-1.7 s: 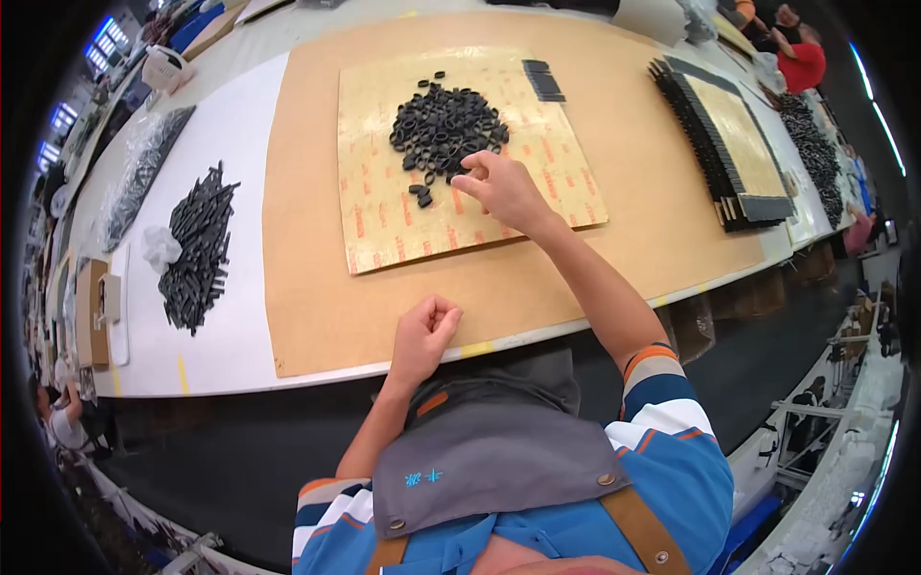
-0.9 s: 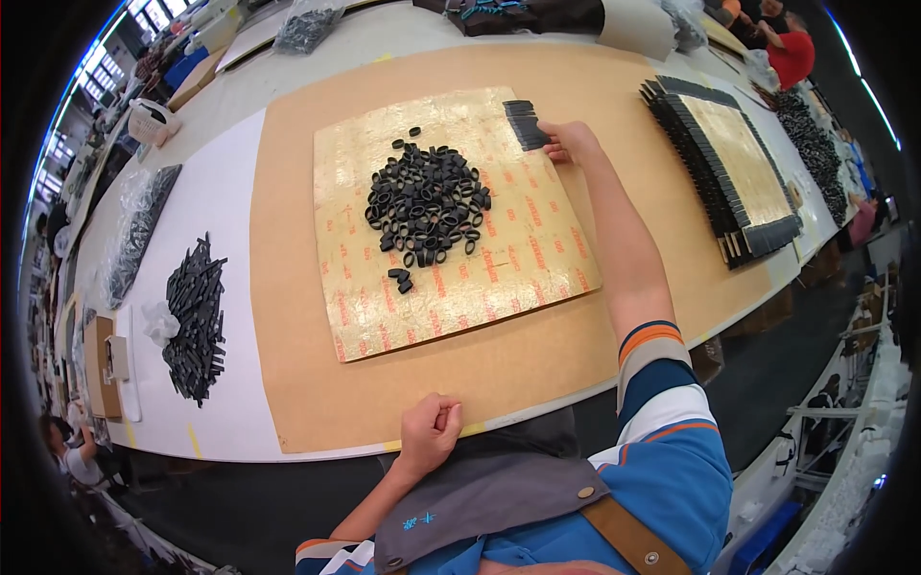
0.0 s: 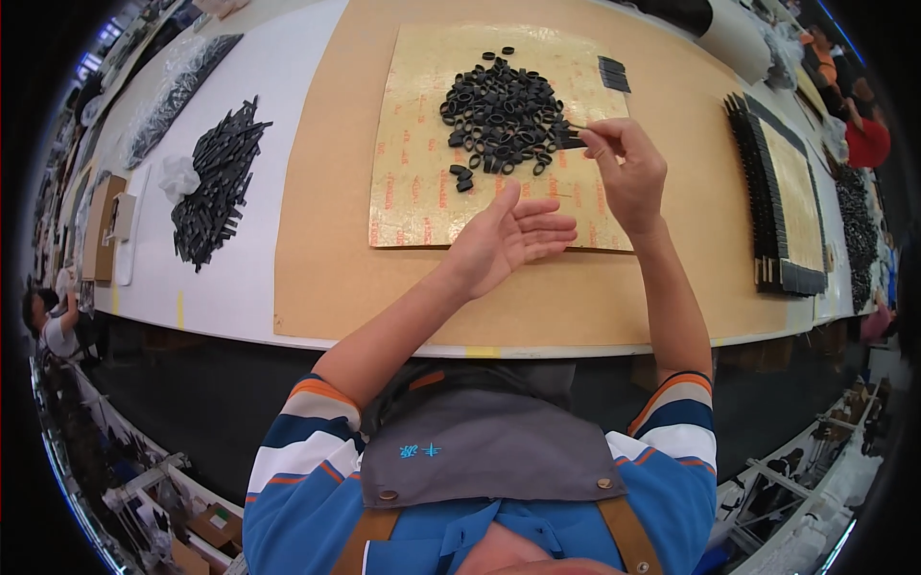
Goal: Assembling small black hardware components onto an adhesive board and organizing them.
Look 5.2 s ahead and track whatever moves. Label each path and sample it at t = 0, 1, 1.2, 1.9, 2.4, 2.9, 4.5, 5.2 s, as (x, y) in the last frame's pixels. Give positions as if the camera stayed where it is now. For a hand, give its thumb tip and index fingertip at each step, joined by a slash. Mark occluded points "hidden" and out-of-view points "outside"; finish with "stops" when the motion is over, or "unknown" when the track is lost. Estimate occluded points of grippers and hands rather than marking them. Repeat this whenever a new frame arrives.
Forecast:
bunch of flat black strips: (568, 137) (515, 163) (512, 165) (500, 173) (495, 173) (505, 164) (439, 266) (449, 298)
left hand: (505, 180)/(560, 209) (524, 170)/(540, 181) (522, 170)/(540, 180) (486, 141)/(536, 164) (517, 166)/(533, 174) (515, 172)/(533, 189) (464, 236)/(484, 238) (488, 265)/(505, 267)
right hand: (587, 137)/(592, 130) (619, 77)/(621, 85) (619, 81)/(620, 85) (534, 148)/(534, 133) (623, 84)/(624, 94) (624, 69)/(624, 76) (559, 250)/(561, 234) (487, 285)/(493, 278)

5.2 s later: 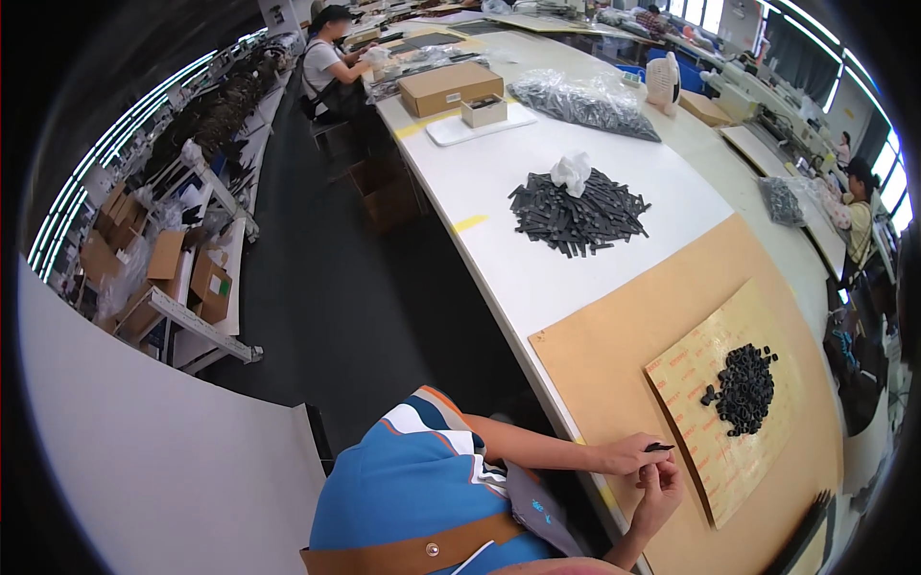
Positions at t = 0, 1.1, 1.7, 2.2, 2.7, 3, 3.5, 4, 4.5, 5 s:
yellow adhesive board: (734, 400) (728, 400) (728, 415) (699, 423) stops
bunch of flat black strips: (658, 448) (638, 342) (624, 347) (623, 433) (630, 449) (630, 446) (632, 452) stops
small black strip: hidden (732, 511) (713, 496) (631, 459) (645, 473) (645, 470) (639, 480) (637, 481) stops
left hand: (668, 455)/(666, 465) (644, 352)/(625, 352) (638, 363)/(625, 366) (634, 448)/(630, 456) (645, 462)/(640, 470) (644, 461)/(638, 468) (645, 472)/(637, 471) (637, 475)/(628, 475) stops
right hand: (650, 463)/(654, 463) (726, 522)/(726, 522) (707, 513)/(709, 510) (641, 473)/(640, 471) (652, 478)/(651, 475) (651, 478)/(650, 478) (647, 483)/(645, 480) (643, 485)/(641, 486) (641, 496)/(645, 488) (646, 495)/(644, 486)

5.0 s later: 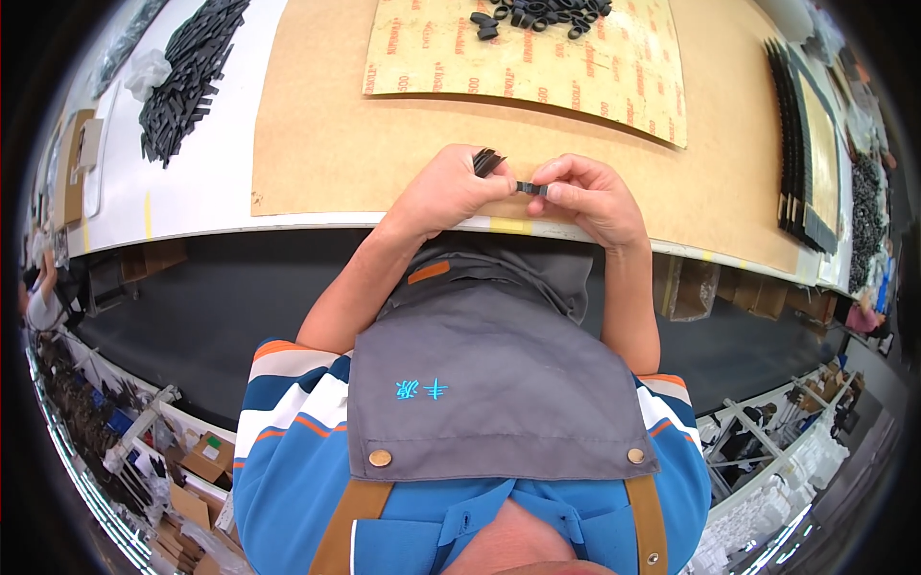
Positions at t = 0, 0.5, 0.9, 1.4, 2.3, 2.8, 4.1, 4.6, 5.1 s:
bunch of flat black strips: (486, 162) (491, 165) (491, 163) (489, 167) (488, 162) (464, 148) (470, 162) (472, 157) (476, 168)
small black strip: hidden hidden hidden hidden hidden hidden (510, 153) (509, 171) (508, 189)
left hand: (514, 183)/(508, 190) (514, 186)/(503, 195) (514, 184)/(505, 193) (512, 187)/(503, 195) (509, 186)/(507, 191) (492, 153)/(503, 165) (505, 155)/(501, 156) (511, 168)/(500, 175) (504, 187)/(495, 191)
right hand: (552, 187)/(539, 179) (536, 189)/(539, 187) (532, 188)/(538, 184) (530, 191)/(536, 188) (543, 171)/(536, 192) (539, 116)/(542, 142) (514, 154)/(515, 154) (523, 170)/(521, 171) (519, 188)/(518, 187)

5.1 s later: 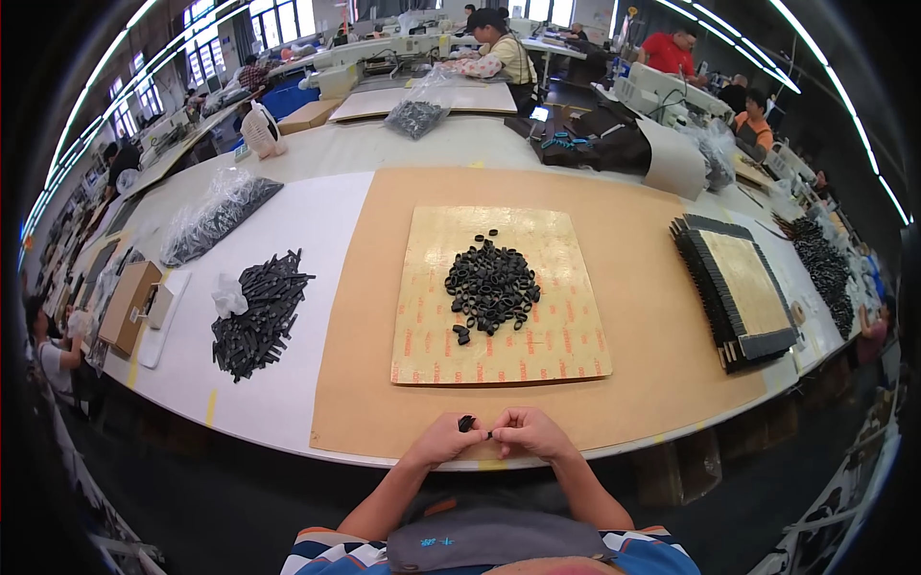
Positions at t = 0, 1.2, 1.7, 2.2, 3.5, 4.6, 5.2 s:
bunch of flat black strips: (466, 423) (474, 414) (475, 412) hidden (468, 409) (461, 404) (469, 417)

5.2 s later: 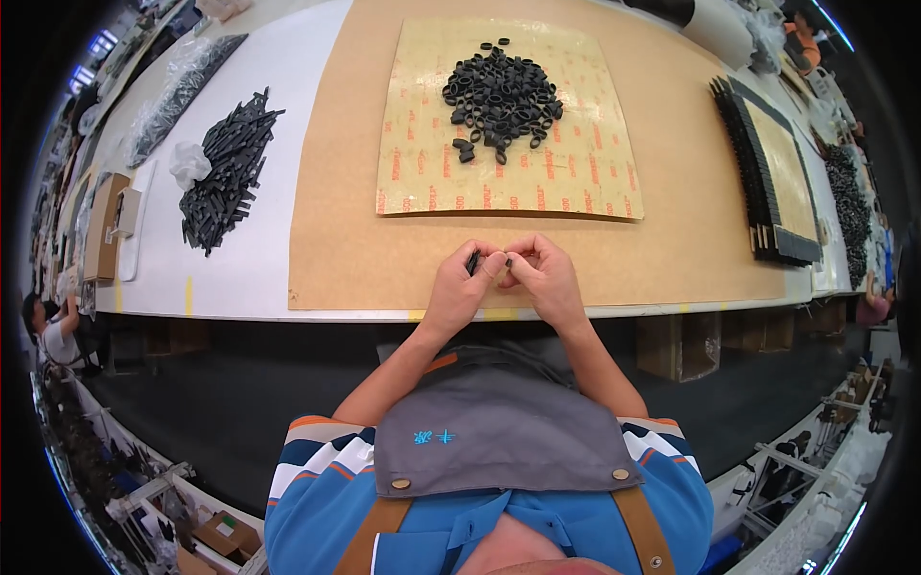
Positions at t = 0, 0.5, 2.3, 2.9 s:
left hand: (498, 253)/(497, 259) (500, 259)/(495, 265) (498, 277)/(491, 287) (500, 277)/(494, 285)
right hand: (510, 255)/(510, 255) (510, 259)/(508, 259) (523, 274)/(515, 272) (514, 276)/(518, 275)

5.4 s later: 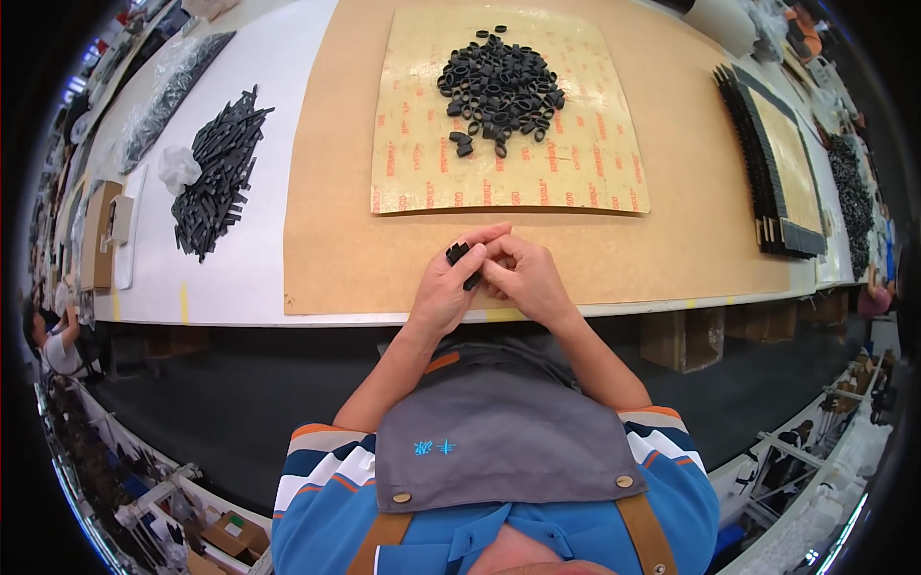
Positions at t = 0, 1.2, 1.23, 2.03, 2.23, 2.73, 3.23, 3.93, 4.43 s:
left hand: (478, 245)/(499, 231) (499, 259)/(493, 270) (501, 259)/(494, 269) (494, 266)/(492, 274) (495, 268)/(492, 276) (500, 274)/(496, 285) stops
right hand: (483, 259)/(484, 261) (511, 261)/(505, 260) (512, 260)/(506, 259) (517, 271)/(512, 266) (527, 271)/(520, 265) (518, 275)/(518, 275) (514, 276)/(519, 271) (513, 277)/(519, 269) (525, 253)/(522, 271)

